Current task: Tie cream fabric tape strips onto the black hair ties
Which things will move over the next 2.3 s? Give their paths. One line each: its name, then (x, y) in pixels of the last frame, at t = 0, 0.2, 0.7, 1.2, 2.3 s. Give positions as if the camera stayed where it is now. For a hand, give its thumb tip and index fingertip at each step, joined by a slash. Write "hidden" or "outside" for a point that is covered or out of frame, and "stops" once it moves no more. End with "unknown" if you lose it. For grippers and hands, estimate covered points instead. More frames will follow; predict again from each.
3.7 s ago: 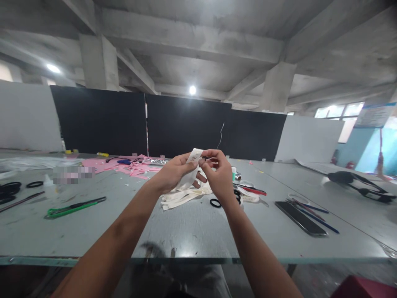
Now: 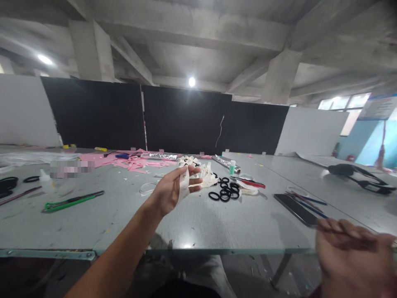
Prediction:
cream fabric tape strip: (184, 184) (185, 183) (188, 188) (186, 183) (198, 169)
left hand: (188, 168)/(194, 171) (191, 172)/(195, 182) (195, 184)/(197, 198) (191, 179)/(195, 188) (194, 176)/(194, 174)
right hand: (366, 219)/(345, 233) (268, 195)/(273, 193) (195, 189)/(183, 177) (202, 174)/(192, 171) (216, 156)/(214, 149)

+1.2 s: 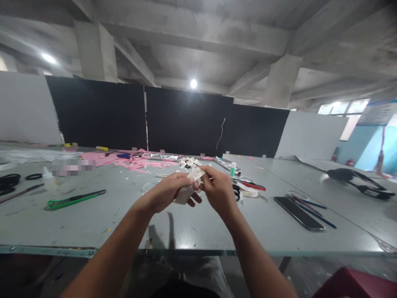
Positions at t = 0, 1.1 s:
cream fabric tape strip: (189, 184) (201, 171)
left hand: (195, 180)/(198, 189) (196, 177)/(196, 175)
right hand: (205, 175)/(195, 172) (219, 158)/(216, 151)

